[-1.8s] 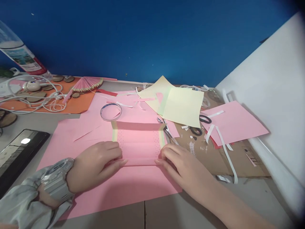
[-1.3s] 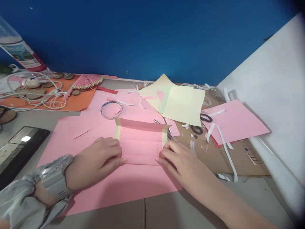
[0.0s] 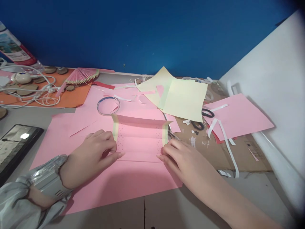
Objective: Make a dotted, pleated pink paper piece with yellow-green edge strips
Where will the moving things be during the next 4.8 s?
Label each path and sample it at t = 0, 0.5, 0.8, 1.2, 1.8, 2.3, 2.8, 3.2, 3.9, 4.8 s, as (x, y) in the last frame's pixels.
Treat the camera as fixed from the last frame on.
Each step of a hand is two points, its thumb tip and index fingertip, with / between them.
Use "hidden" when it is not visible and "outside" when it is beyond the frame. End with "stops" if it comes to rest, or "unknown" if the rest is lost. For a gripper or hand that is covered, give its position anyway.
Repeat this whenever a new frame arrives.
left hand: (122, 152)/(109, 158) (122, 151)/(117, 149) (122, 152)/(118, 150) (115, 154)/(113, 149) (111, 154)/(112, 150) (112, 155)/(113, 150) (112, 153)/(112, 149) (116, 151)/(111, 152) (114, 152)/(110, 153) (113, 154)/(116, 152)
right hand: (164, 153)/(166, 161) (164, 158)/(147, 152) (142, 168)/(131, 154) (139, 169)/(130, 154) (133, 174)/(124, 157) (130, 175)/(123, 157) (130, 176)/(124, 157) (131, 174)/(124, 156) (163, 153)/(167, 161) (170, 154)/(169, 158)

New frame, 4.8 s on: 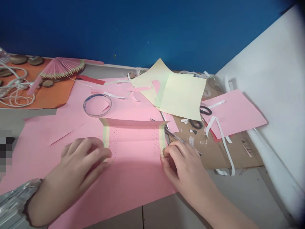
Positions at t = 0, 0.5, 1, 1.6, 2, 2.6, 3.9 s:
left hand: (106, 162)/(109, 159) (98, 163)/(127, 166) (100, 161)/(127, 165) (101, 162)/(126, 165) (102, 161)/(127, 166) (109, 161)/(122, 159) (110, 162)/(110, 144)
right hand: (168, 157)/(168, 162) (165, 168)/(144, 160) (162, 172)/(135, 161) (193, 170)/(164, 158) (169, 187)/(149, 166) (135, 178)/(117, 169) (133, 181)/(116, 166)

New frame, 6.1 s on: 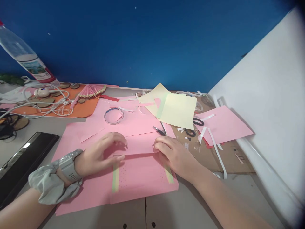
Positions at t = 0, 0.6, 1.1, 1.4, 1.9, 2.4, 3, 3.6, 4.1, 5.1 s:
dotted pink paper with yellow-green edges: (142, 169) (131, 178) (134, 155) (135, 158) (134, 157) (134, 155) (146, 157) (144, 153) (145, 153) (144, 155)
left hand: (122, 153)/(126, 147) (124, 138)/(126, 130) (174, 176)/(174, 161) (128, 182)/(140, 177) (112, 181)/(111, 185) (110, 173)/(111, 174) (122, 174)/(125, 163) (119, 170)/(124, 164) (122, 169)/(124, 163) (117, 168)/(134, 171)
right hand: (161, 151)/(156, 152) (156, 190)/(156, 178) (179, 160)/(172, 141) (169, 158)/(163, 162) (158, 164)/(159, 168) (130, 173)/(135, 175) (133, 173)/(139, 177) (138, 169)/(143, 176) (140, 167)/(145, 172) (165, 161)/(168, 166)

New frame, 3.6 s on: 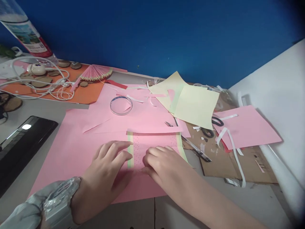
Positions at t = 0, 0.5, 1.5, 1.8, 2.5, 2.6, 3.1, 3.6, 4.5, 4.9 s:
left hand: (126, 168)/(131, 161) (129, 167)/(132, 160) (124, 165)/(142, 169) (123, 165)/(145, 170) (124, 166)/(146, 169) (124, 165)/(146, 169) (131, 173)/(154, 172) (131, 179)/(150, 170) (133, 179)/(150, 170) (129, 179)/(149, 170)
right hand: (147, 168)/(153, 177) (149, 166)/(156, 173) (179, 162)/(182, 168) (184, 163)/(191, 169) (190, 163)/(192, 168) (190, 163)/(192, 168) (190, 162)/(189, 163) (189, 176)/(176, 171) (188, 198)/(174, 172) (202, 197)/(186, 172)

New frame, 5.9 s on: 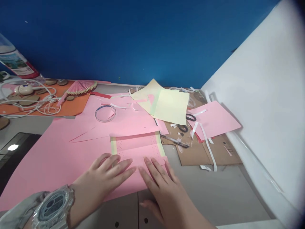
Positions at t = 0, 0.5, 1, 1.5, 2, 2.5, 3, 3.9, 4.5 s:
left hand: (120, 181)/(134, 168) (102, 184)/(126, 173) (104, 200)/(119, 177) (117, 203)/(127, 172) (115, 208)/(120, 173) (125, 201)/(133, 169) (125, 167)/(125, 163) (123, 172)/(125, 161) (115, 167)/(128, 166)
right hand: (147, 193)/(138, 168) (143, 192)/(137, 170) (146, 192)/(137, 170) (156, 184)/(146, 166) (165, 184)/(159, 164) (154, 185)/(148, 165) (155, 164)/(155, 161) (153, 168)/(152, 160) (160, 167)/(150, 168)

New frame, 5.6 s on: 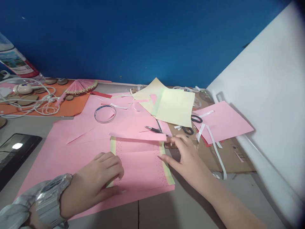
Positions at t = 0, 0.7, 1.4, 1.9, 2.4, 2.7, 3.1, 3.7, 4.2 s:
dotted pink paper with yellow-green edges: (139, 165) (140, 164) (140, 166) (145, 171) (146, 189) (145, 186) (134, 178) (141, 180) (141, 180)
left hand: (124, 184)/(118, 183) (116, 159)/(103, 169) (115, 157)/(110, 169) (122, 178)/(129, 156) (120, 164)/(121, 158) (118, 153)/(111, 167) (107, 142)/(99, 156) (117, 153)/(116, 164) (117, 153)/(111, 164)
right hand: (164, 152)/(167, 145) (166, 156)/(162, 155) (165, 153)/(161, 155) (172, 145)/(166, 152) (165, 152)/(167, 160) (164, 151)/(174, 165) (158, 160)/(165, 167) (167, 151)/(177, 162) (163, 154)/(177, 164)

